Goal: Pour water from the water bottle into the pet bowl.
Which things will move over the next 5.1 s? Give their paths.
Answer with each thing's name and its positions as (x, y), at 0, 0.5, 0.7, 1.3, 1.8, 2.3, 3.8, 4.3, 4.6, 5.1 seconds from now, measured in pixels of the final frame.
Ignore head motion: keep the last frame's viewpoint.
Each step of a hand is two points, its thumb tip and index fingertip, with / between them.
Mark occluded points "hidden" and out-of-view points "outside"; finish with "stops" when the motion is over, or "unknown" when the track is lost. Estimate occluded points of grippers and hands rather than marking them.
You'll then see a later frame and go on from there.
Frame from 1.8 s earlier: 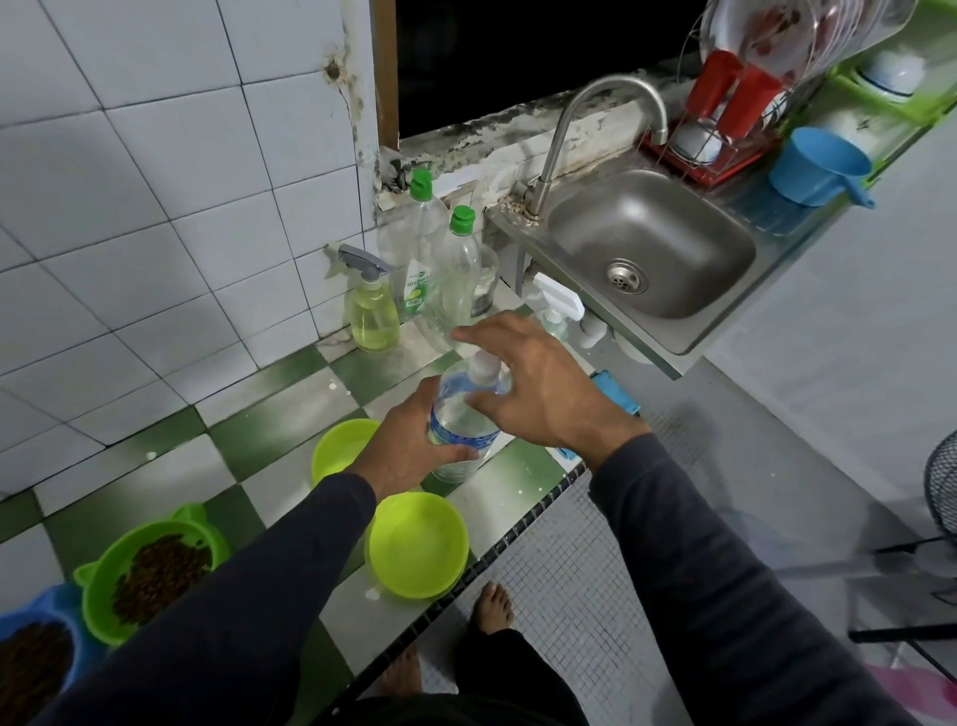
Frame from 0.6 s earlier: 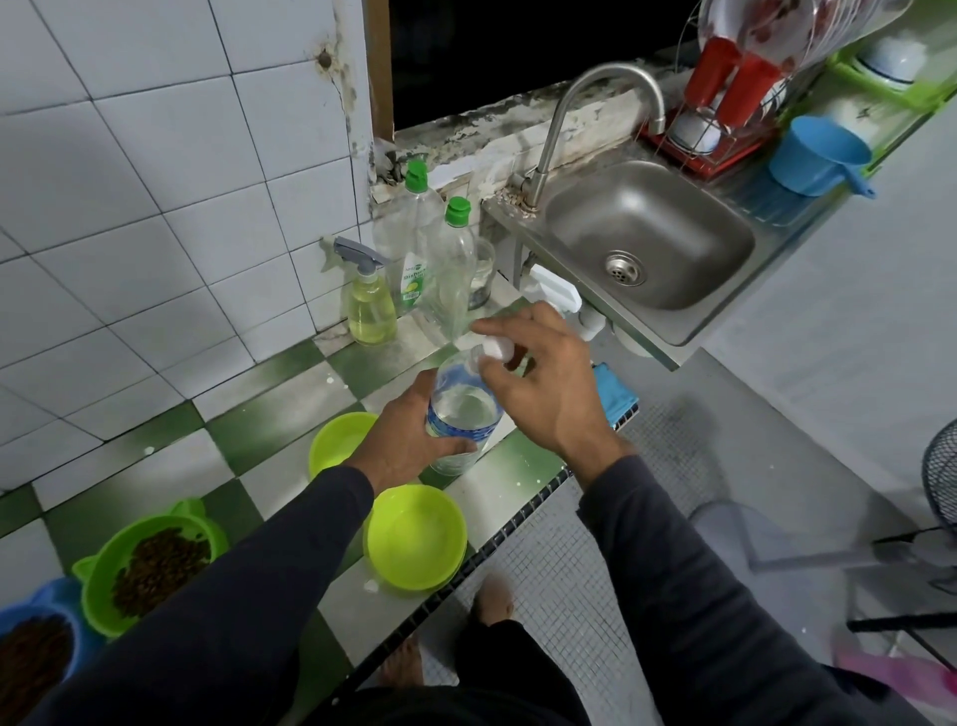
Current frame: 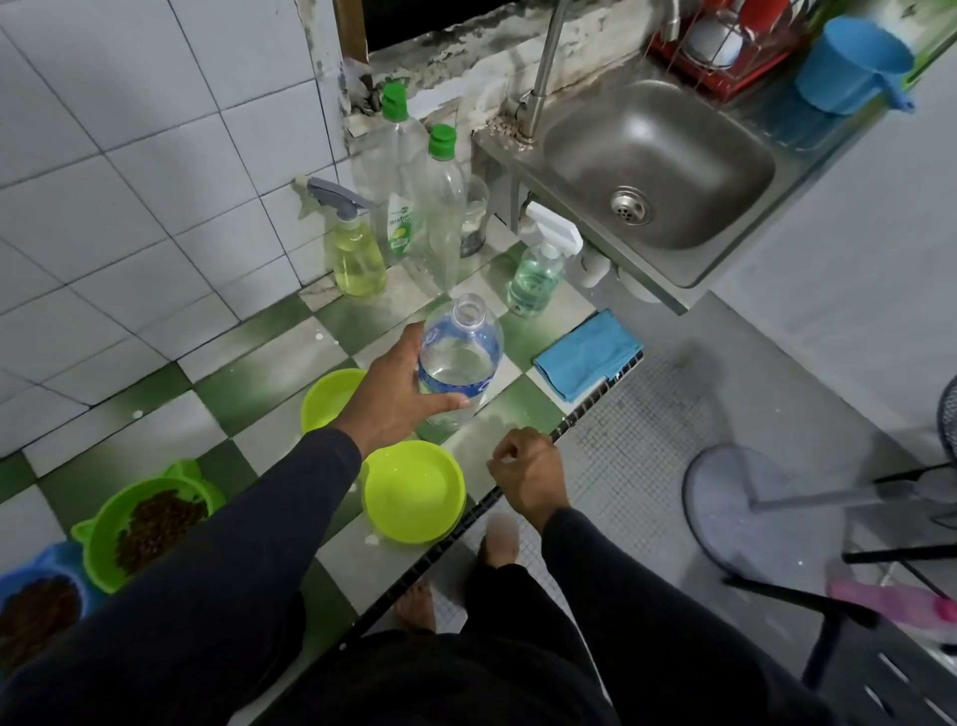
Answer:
clear water bottle with blue label: (456, 364) (457, 362) (458, 361) (462, 358) (462, 358) (466, 359) (560, 623) (538, 596) (527, 576) (529, 566)
left hand: (473, 403)/(447, 335) (474, 404)/(451, 331) (475, 405)/(451, 331) (470, 374)/(445, 293) (464, 365)/(450, 294) (457, 356)/(434, 285) (519, 617)/(486, 558) (475, 564)/(464, 538) (458, 547)/(458, 531) (453, 533)/(460, 529)
right hand: (495, 465)/(497, 462) (484, 478)/(484, 453) (480, 485)/(483, 448) (459, 391)/(450, 381) (441, 421)/(468, 374) (452, 424)/(483, 376) (586, 691)/(592, 608) (572, 659)/(577, 586) (566, 638)/(572, 574) (566, 631)/(572, 569)

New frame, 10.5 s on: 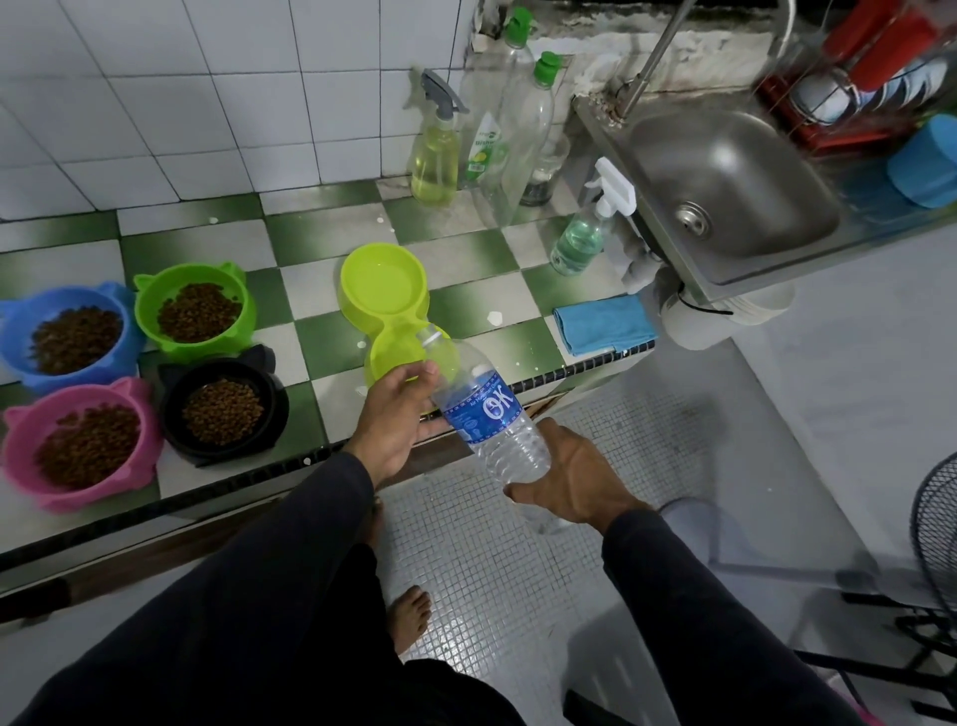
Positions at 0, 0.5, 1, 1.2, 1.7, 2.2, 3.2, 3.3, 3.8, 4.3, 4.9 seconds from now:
clear water bottle with blue label: (492, 424) (474, 374) (467, 352) stops
left hand: (437, 367)/(440, 373) (418, 314)/(421, 321) (408, 302)/(413, 309) (408, 300)/(415, 309) (407, 292)/(422, 306) (406, 293)/(420, 305) stops
right hand: (503, 482)/(525, 448) (485, 431)/(503, 391) (482, 408)/(501, 373) (484, 405)/(504, 370) (492, 395)/(509, 359) stops

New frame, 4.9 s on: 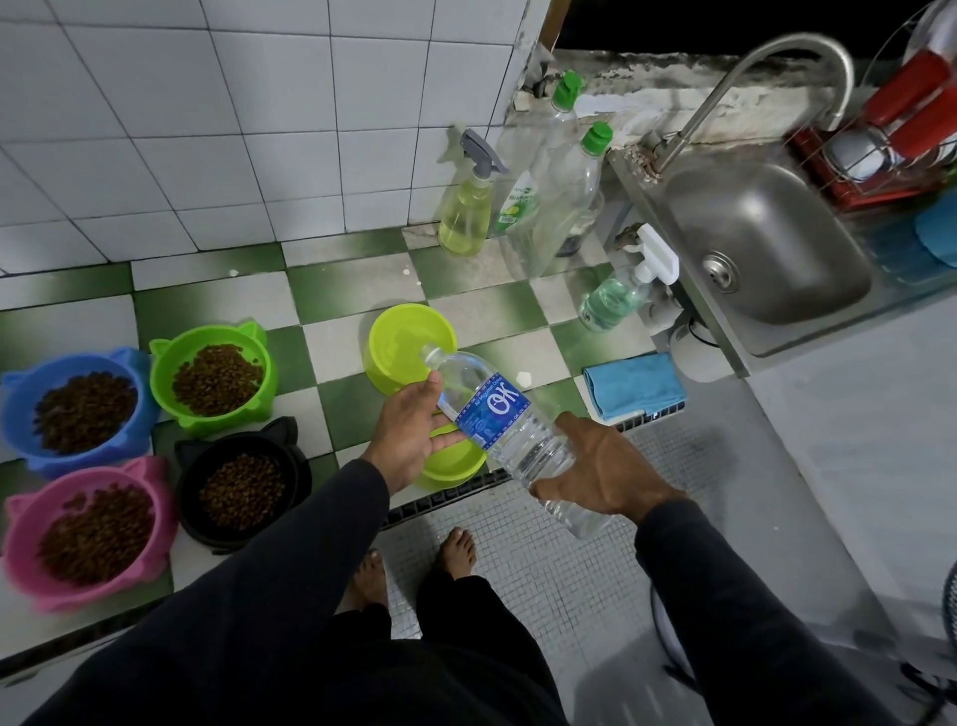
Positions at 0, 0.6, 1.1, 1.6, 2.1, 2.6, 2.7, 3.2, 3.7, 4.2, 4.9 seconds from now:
clear water bottle with blue label: (511, 433) (508, 415) (536, 363) (562, 332) (553, 333) (550, 336) (563, 330) (560, 334) (559, 334) (547, 337) (540, 338)
white bottle cap: hidden hidden hidden (518, 442) (518, 442) (518, 442) (518, 442) (515, 444) (577, 394) (624, 270) (600, 277)
left hand: (440, 374)/(451, 384) (451, 355)/(450, 361) (513, 306)/(502, 286) (583, 301)/(567, 245) (578, 322)/(569, 264) (574, 326)/(564, 271) (566, 327)/(557, 274) (560, 334)/(555, 276) (557, 335)/(552, 263) (546, 381)/(534, 313) (534, 375)/(530, 317)
right hand: (532, 487)/(547, 443) (525, 481)/(546, 438) (524, 434)/(556, 384) (519, 389)/(556, 331) (526, 376)/(538, 339) (503, 389)/(537, 358) (515, 409)/(539, 388) (503, 450)/(505, 432) (561, 407)/(574, 388) (597, 282)/(619, 272) (572, 297)/(592, 265)

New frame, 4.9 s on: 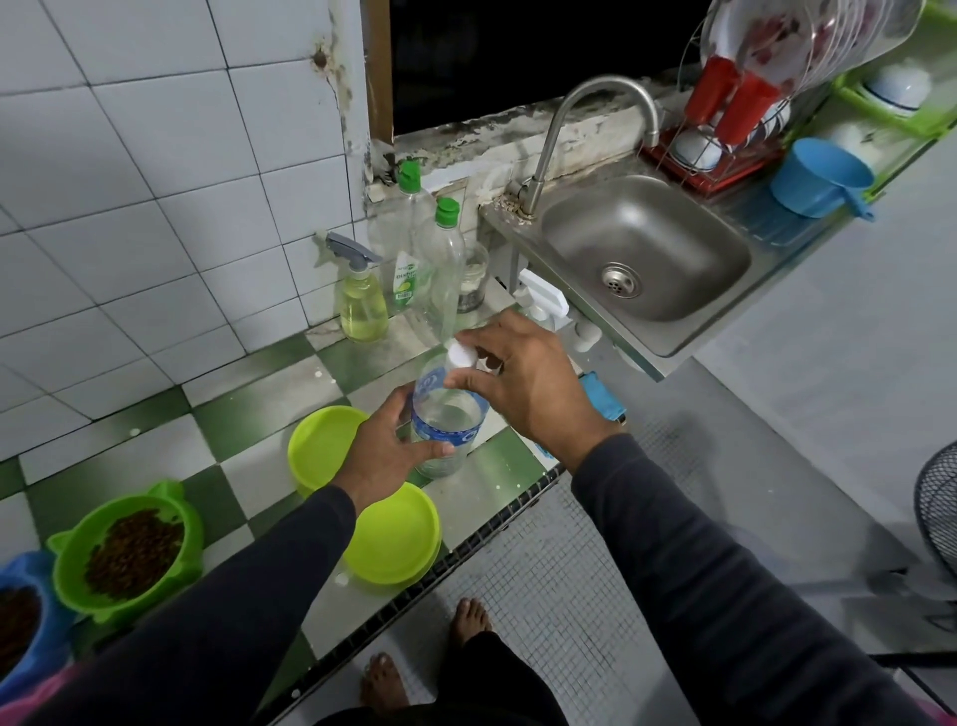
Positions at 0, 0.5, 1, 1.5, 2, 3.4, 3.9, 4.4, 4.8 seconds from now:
left hand: (452, 448)/(434, 392) (451, 448)/(435, 393) (451, 448)/(433, 394) (450, 448)/(433, 393) (454, 446)/(434, 392) (449, 450)/(432, 394) (436, 452)/(403, 380) (392, 496)/(366, 435) (366, 643)/(320, 577)
right hand: (447, 377)/(460, 338) (465, 370)/(442, 334) (454, 371)/(443, 337) (446, 371)/(449, 340) (431, 371)/(470, 354) (446, 372)/(456, 354) (453, 374)/(470, 323) (486, 473)/(501, 408) (470, 596)/(466, 519)

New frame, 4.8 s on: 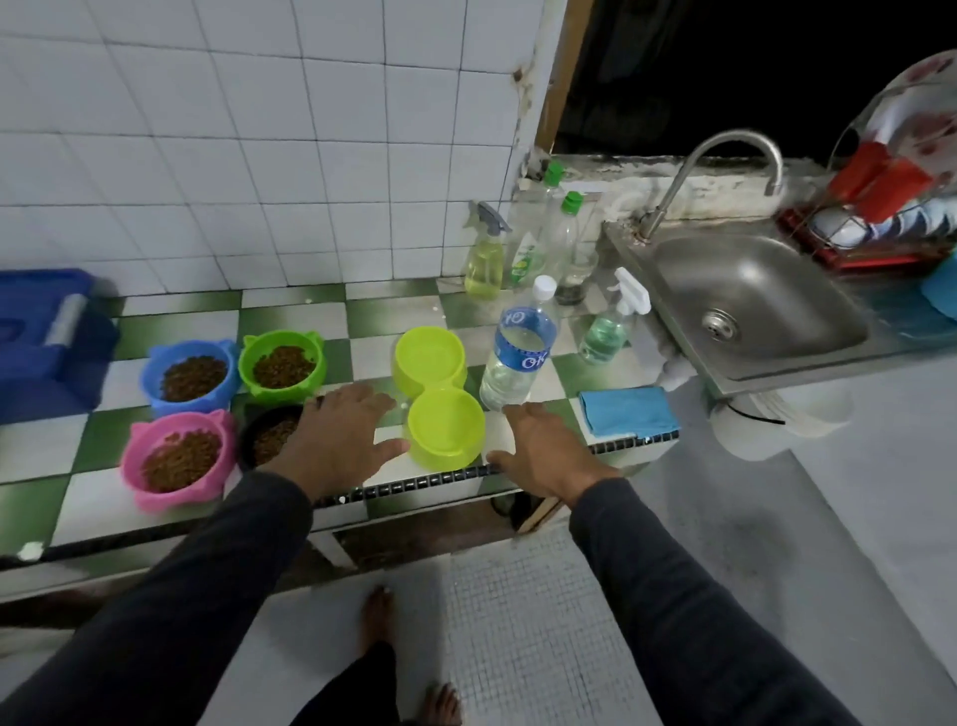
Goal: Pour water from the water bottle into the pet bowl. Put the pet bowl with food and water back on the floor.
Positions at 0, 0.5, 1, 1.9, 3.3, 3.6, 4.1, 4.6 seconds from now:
pink cat-ear bowl of kibble: (178, 458) (178, 458) (178, 458) (210, 471) (194, 458) (166, 432) (84, 379) outside
black cat-ear bowl of kibble: (271, 439) (271, 439) (271, 439) (273, 444) (269, 429) (250, 391) (178, 312) outside
left hand: (408, 439)/(394, 395) (260, 514)/(249, 485) (122, 506)/(117, 486) (141, 487)/(128, 474) (123, 469)/(103, 435) (79, 436)/(52, 408) outside outside
right hand: (487, 453)/(503, 410) (374, 501)/(390, 482) (275, 485)/(294, 460) (276, 469)/(307, 436) (290, 444)/(313, 417) (272, 406)/(295, 374) (205, 323)/(227, 290) outside

